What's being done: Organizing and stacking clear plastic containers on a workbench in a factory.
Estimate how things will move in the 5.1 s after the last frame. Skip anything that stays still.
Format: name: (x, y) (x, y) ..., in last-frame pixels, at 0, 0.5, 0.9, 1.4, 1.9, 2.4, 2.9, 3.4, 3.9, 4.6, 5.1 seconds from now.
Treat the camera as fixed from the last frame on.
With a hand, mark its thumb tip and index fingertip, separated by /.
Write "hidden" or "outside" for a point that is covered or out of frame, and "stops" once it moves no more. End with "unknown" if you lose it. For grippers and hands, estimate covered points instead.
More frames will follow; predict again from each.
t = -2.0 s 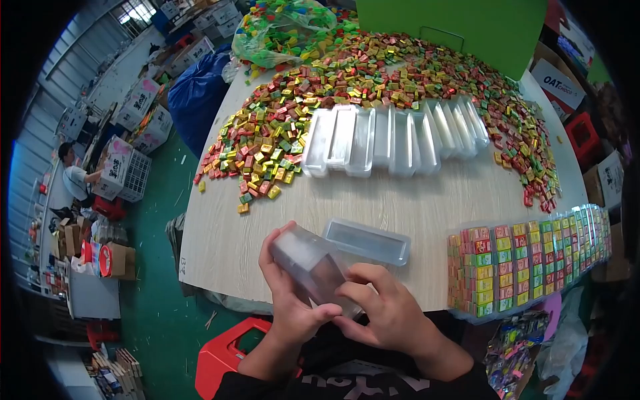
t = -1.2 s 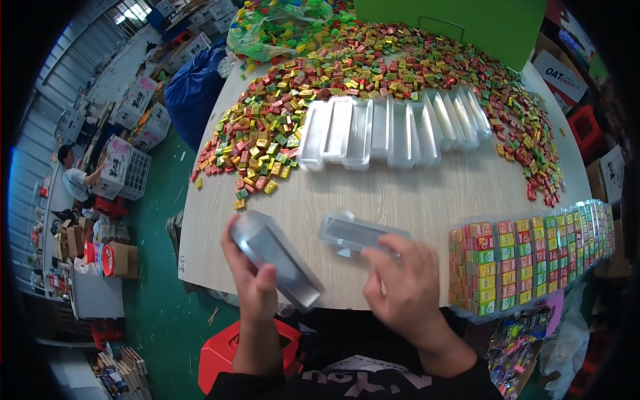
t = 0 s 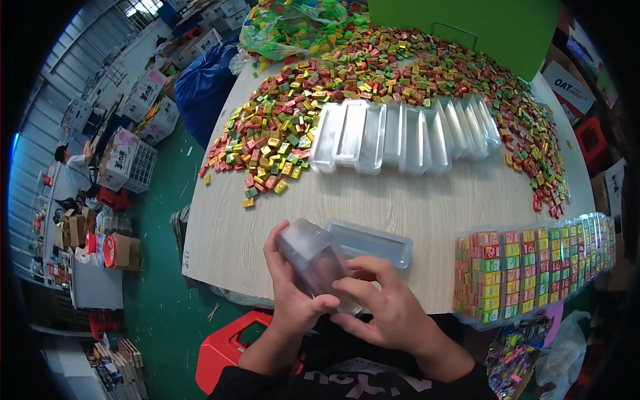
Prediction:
tall stack of clear plastic trays: (316, 263) (286, 263) (304, 257) (309, 266) (324, 264) (335, 262) (341, 260) (336, 260) (332, 261) (335, 253) (343, 259)
left hand: (339, 303)/(281, 223) (282, 268)/(254, 217) (287, 241)/(288, 212) (327, 303)/(271, 227) (346, 293)/(288, 219) (362, 292)/(297, 217) unknown
right hand: (337, 317)/(341, 281) (370, 294)/(362, 269) (361, 265)/(362, 244) (330, 316)/(333, 280) (366, 304)/(356, 280) (376, 304)/(371, 277) (367, 305)/(373, 273) (371, 303)/(372, 274) (371, 296)/(367, 276) (383, 288)/(374, 264) (364, 300)/(378, 263)

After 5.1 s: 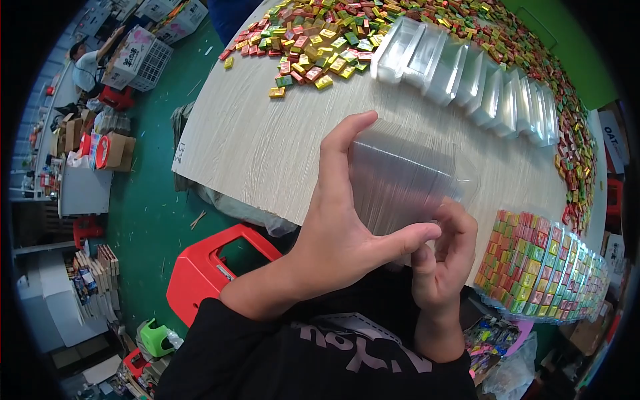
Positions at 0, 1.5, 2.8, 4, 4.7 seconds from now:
tall stack of clear plastic trays: (400, 185) (403, 188) (324, 172) (312, 184) (310, 185)
short stack of clear plastic trays: hidden hidden (400, 164) (572, 180) (561, 157)
left hand: (416, 226)/(367, 115) (421, 234)/(371, 119) (334, 164)/(317, 113) (293, 162)/(311, 122) (300, 163)/(315, 135)
right hand: (409, 245)/(436, 204) (419, 247)/(447, 196) (403, 197)/(408, 162) (572, 209)/(579, 187) (553, 178)/(560, 151)

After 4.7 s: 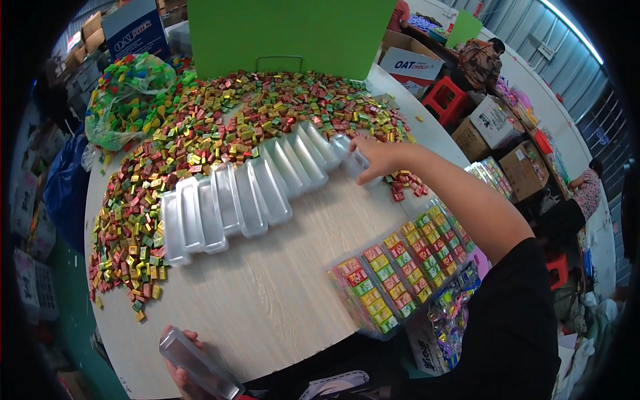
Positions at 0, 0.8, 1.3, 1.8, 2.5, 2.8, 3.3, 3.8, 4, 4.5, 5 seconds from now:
tall stack of clear plastic trays: (202, 365) (202, 366) (203, 365) (217, 322) (194, 311) (196, 315) (194, 321) (192, 322) (194, 320) (200, 315) (207, 312)
short stack of clear plastic trays: (355, 160) (343, 151) (326, 142) (338, 135) stops
left hand: (184, 363)/(180, 329) (188, 376)/(180, 333) (187, 367)/(176, 325) (214, 319)/(202, 280) (213, 328)/(173, 271) (209, 332)/(176, 272) (211, 347)/(171, 284) (212, 344)/(170, 281) (215, 338)/(168, 279) (222, 338)/(174, 279) (226, 334)/(174, 278)
right hand: (360, 184)/(353, 154) (350, 157)/(335, 138) (344, 140)/(329, 121) (390, 316)/(369, 275) (225, 352)/(219, 323) (237, 347)/(227, 327) (226, 359)/(219, 324) (230, 351)/(226, 328) (225, 352)/(217, 324) (231, 351)/(222, 321) (239, 343)/(229, 317)

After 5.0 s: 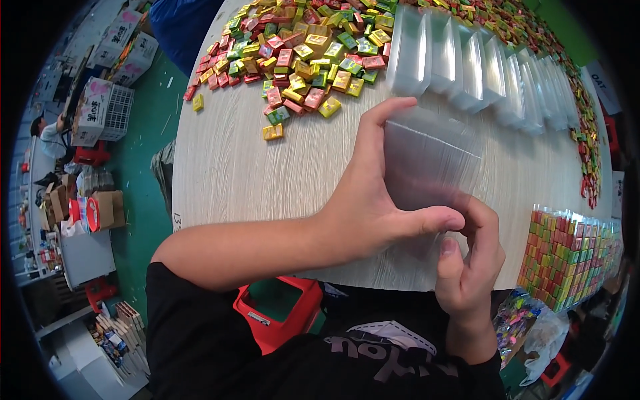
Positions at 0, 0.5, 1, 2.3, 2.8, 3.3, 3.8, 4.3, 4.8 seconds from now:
right hand: (444, 241)/(455, 199) (433, 240)/(454, 195) (430, 244)/(458, 196) (428, 249)/(460, 194) (408, 250)/(455, 191) (420, 255)/(458, 192) (452, 244)/(472, 192) (412, 253)/(456, 191) (449, 244)/(473, 192)

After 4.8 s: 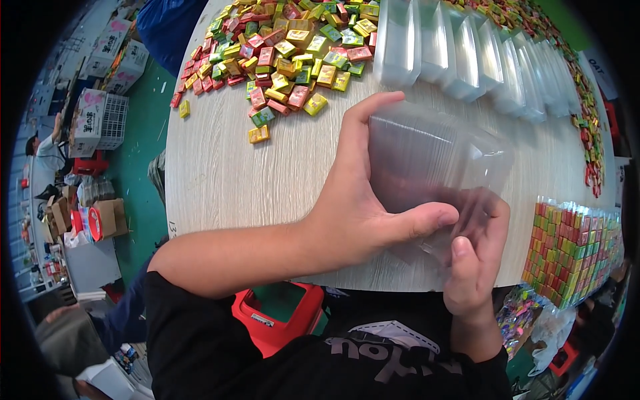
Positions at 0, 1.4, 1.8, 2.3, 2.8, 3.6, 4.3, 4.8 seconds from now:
left hand: (443, 219)/(392, 94) (449, 232)/(394, 94) stops
right hand: (448, 244)/(472, 188) (408, 254)/(450, 187) (438, 245)/(464, 188) (407, 253)/(453, 188) (424, 249)/(459, 186) (412, 251)/(456, 189) (398, 257)/(456, 188) (414, 249)/(457, 185)

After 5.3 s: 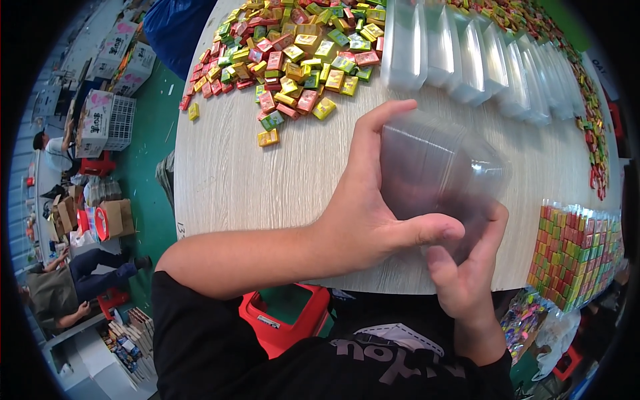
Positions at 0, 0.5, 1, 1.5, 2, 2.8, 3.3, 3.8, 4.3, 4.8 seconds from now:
tall stack of clear plastic trays: (432, 178) (455, 166) (451, 150) (444, 163) (445, 172) (440, 165) (435, 168) (435, 166) stops
left hand: (451, 233)/(404, 100) (464, 213)/(420, 102) (461, 195)/(427, 97) (472, 218)/(429, 100) (472, 230)/(433, 107) (448, 200)/(420, 102) (469, 219)/(423, 106) (466, 215)/(424, 105) (454, 197)/(424, 101) (450, 194)/(419, 99)
right hand: (427, 253)/(468, 192) (455, 226)/(497, 180) (440, 214)/(472, 166) (434, 219)/(478, 163) (440, 225)/(479, 163) (436, 225)/(474, 166) (440, 232)/(473, 173) (441, 232)/(477, 166) (433, 218)/(474, 169) (448, 220)/(474, 168)

